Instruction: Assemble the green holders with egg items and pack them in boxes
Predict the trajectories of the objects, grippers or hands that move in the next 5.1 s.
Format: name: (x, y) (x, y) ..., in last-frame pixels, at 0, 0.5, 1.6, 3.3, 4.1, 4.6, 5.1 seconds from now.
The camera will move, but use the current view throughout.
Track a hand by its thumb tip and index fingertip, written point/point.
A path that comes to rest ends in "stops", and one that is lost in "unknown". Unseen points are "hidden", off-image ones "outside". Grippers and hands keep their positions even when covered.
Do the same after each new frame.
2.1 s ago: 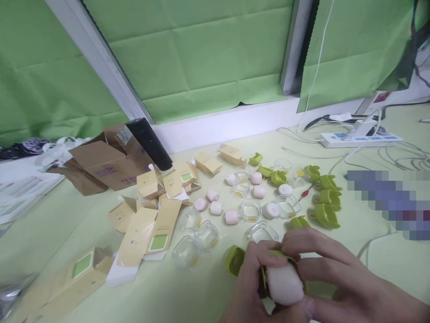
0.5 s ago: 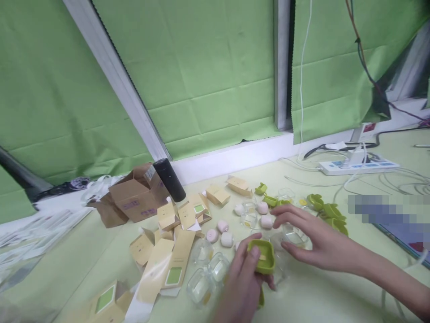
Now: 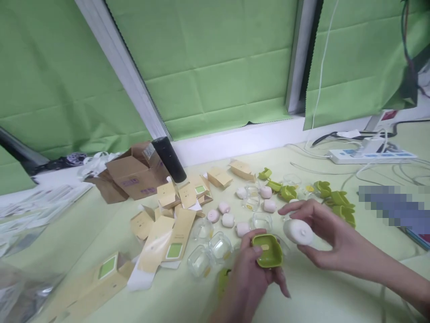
green holder: (267, 250) (270, 264) (266, 268) hidden (250, 303) stops
white egg: (298, 231) (281, 264) (275, 273) hidden hidden hidden hidden
green holder: (338, 227) (338, 227) (338, 227) (255, 251) (250, 236) (262, 278) (260, 277)
pale pink egg: (243, 229) (243, 229) (243, 229) (243, 229) (268, 217) (275, 275) (278, 284)
left hand: (262, 249)/(265, 236) (268, 252)/(277, 240) (301, 290)/(276, 256) (241, 270)/(222, 235) (233, 226)/(242, 217) (255, 258)/(269, 246) (288, 299)/(278, 267)
right hand: (300, 243)/(295, 226) (293, 276)/(265, 255) (298, 279)/(286, 269) (272, 266)/(251, 238) (267, 233)/(260, 214) (273, 286)/(256, 273) (284, 316)/(259, 265)

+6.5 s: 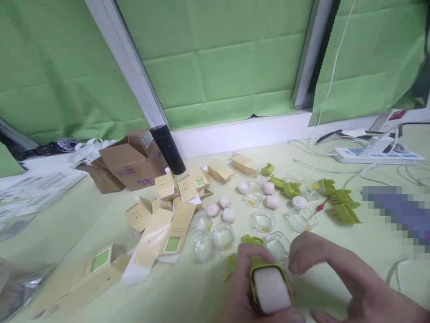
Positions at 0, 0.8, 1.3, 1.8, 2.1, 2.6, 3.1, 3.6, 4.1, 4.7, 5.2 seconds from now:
green holder: (269, 280) (196, 285) stops
pale pink egg: (271, 289) (196, 288) stops
green holder: (251, 241) (251, 241) (257, 250) (262, 241) (262, 243) (264, 256) (267, 271) (260, 268) (260, 278) stops
white egg: (228, 215) (228, 215) (226, 215) (286, 215) (287, 247) (284, 262) (283, 273) (276, 273) (273, 277) (277, 284) (277, 282)
right hand: (313, 307)/(304, 286) (235, 219)/(229, 211) (224, 218)/(226, 210) (289, 230)/(283, 202) (293, 263)/(293, 230) (294, 278)/(275, 253) (294, 282)/(274, 267) (288, 287)/(266, 254) (298, 291)/(296, 290) (299, 294)/(293, 289) (297, 291)/(296, 291)

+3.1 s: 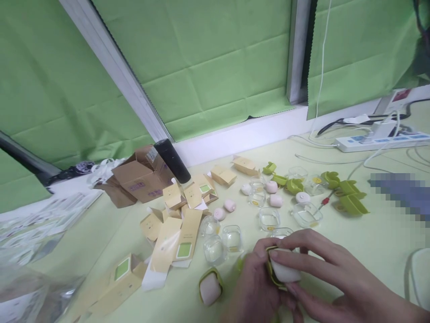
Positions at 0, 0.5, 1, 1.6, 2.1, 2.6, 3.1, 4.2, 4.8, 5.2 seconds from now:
green holder: (273, 267) (267, 266) (267, 275) (269, 278) (267, 275) (276, 270) (244, 214) (258, 243) stops
white egg: (286, 267) (280, 269) (278, 272) (282, 279) (280, 277) (288, 270) (245, 216) (254, 251) stops
green holder: (269, 169) (269, 169) (269, 169) (269, 169) (269, 169) (269, 169) (269, 169) (269, 169) (261, 156) (272, 215)
pale pink egg: (275, 200) (275, 200) (275, 200) (275, 200) (275, 200) (275, 200) hidden (286, 181) (333, 196) (305, 198)
left hand: (270, 247)/(287, 246) (274, 264)/(273, 252) (296, 288)/(284, 263) (308, 299)/(281, 271) (307, 297)/(279, 267) outside/(270, 245) (218, 219)/(222, 222) (260, 174)/(256, 169) (264, 162)/(262, 160) (282, 229)/(257, 199)
right hand: (295, 276)/(272, 262) (292, 281)/(267, 251) (302, 284)/(298, 282) (303, 287)/(295, 282) (300, 284)/(296, 283) (300, 309)/(279, 258) (248, 227)/(239, 216) (293, 189)/(284, 178) (345, 207)/(337, 188) (311, 210)/(300, 187)

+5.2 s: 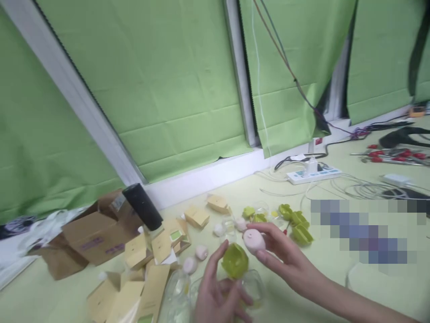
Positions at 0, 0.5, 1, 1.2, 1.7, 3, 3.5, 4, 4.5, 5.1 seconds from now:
green holder: (234, 261) (232, 277) (243, 298) (236, 302) (242, 313) (240, 320) (239, 309) outside (242, 299) (211, 279)
pale pink egg: (254, 240) (256, 269) (249, 291) (244, 303) (250, 312) (246, 316) (237, 312) outside (244, 299) (203, 282)
left hand: (239, 276)/(224, 244) (234, 286)/(221, 253) (243, 304)/(249, 277) (242, 309)/(248, 280) (252, 300)/(256, 294) (250, 322)/(250, 301) (258, 318)/(252, 296) outside/(264, 311) outside/(238, 270) (176, 273)/(178, 267)
right hand: (257, 253)/(248, 231) (263, 286)/(255, 254) (262, 306)/(247, 280) (255, 316)/(232, 296) outside/(233, 302) outside/(237, 296) (272, 321)/(257, 314) outside (257, 310)/(241, 276) (197, 268)/(197, 258)

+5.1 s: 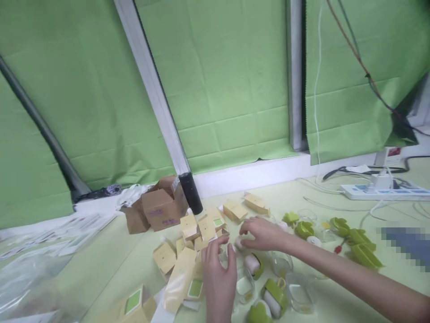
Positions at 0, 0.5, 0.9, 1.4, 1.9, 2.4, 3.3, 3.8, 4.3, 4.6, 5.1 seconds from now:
green holder: (290, 219) (293, 214) (295, 210) (288, 259) (292, 290) (297, 305) (308, 314) (306, 310) (371, 300) (344, 292) (329, 302)
pale pink egg: (241, 242) (274, 217) (390, 246) (317, 234) (302, 283) (307, 298) (308, 307) (303, 305) (371, 297) hidden hidden
pale pink egg: (233, 249) (233, 249) (233, 249) (233, 249) (233, 249) (233, 249) (233, 249) (233, 249) (236, 246) (238, 244) (337, 210)
left hand: (229, 247)/(229, 243) (265, 214)/(255, 203) (302, 213)/(297, 208) (274, 244)/(276, 249) (291, 279)/(298, 264) (296, 293)/(307, 289) (290, 289)/(309, 293) (290, 283)/(295, 283) (235, 248)/(237, 239) (238, 247)/(239, 252) (321, 212)/(306, 210)
right hand: (242, 251)/(241, 243) (276, 218)/(270, 215) (394, 237)/(373, 232) (317, 237)/(303, 220) (307, 301)/(295, 274) (316, 318)/(299, 294) outside/(294, 288) outside/(296, 285) (377, 314)/(354, 289) (351, 283)/(331, 260) (327, 218)/(322, 203)

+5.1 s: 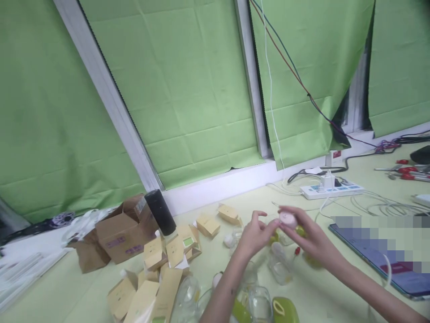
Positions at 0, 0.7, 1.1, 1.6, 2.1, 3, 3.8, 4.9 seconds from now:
green holder: (273, 238) (240, 255) (252, 307) outside outside outside (253, 252) (253, 263)
pale pink egg: (288, 220) (279, 242) (254, 301) outside outside outside (261, 251) (256, 264)
white egg: (278, 251) (278, 251) (278, 251) (278, 251) (278, 251) (278, 251) hidden (344, 232)
left hand: (278, 222)/(268, 221) (237, 243)/(244, 237) (248, 297)/(258, 281) (245, 311)/(255, 301) outside/(264, 309) outside (246, 299)/(232, 275) (313, 265)/(304, 250)
right hand: (281, 229)/(278, 214) (276, 255)/(270, 233) (262, 317)/(247, 293) outside outside outside (257, 266)/(253, 247) (334, 246)/(330, 224)

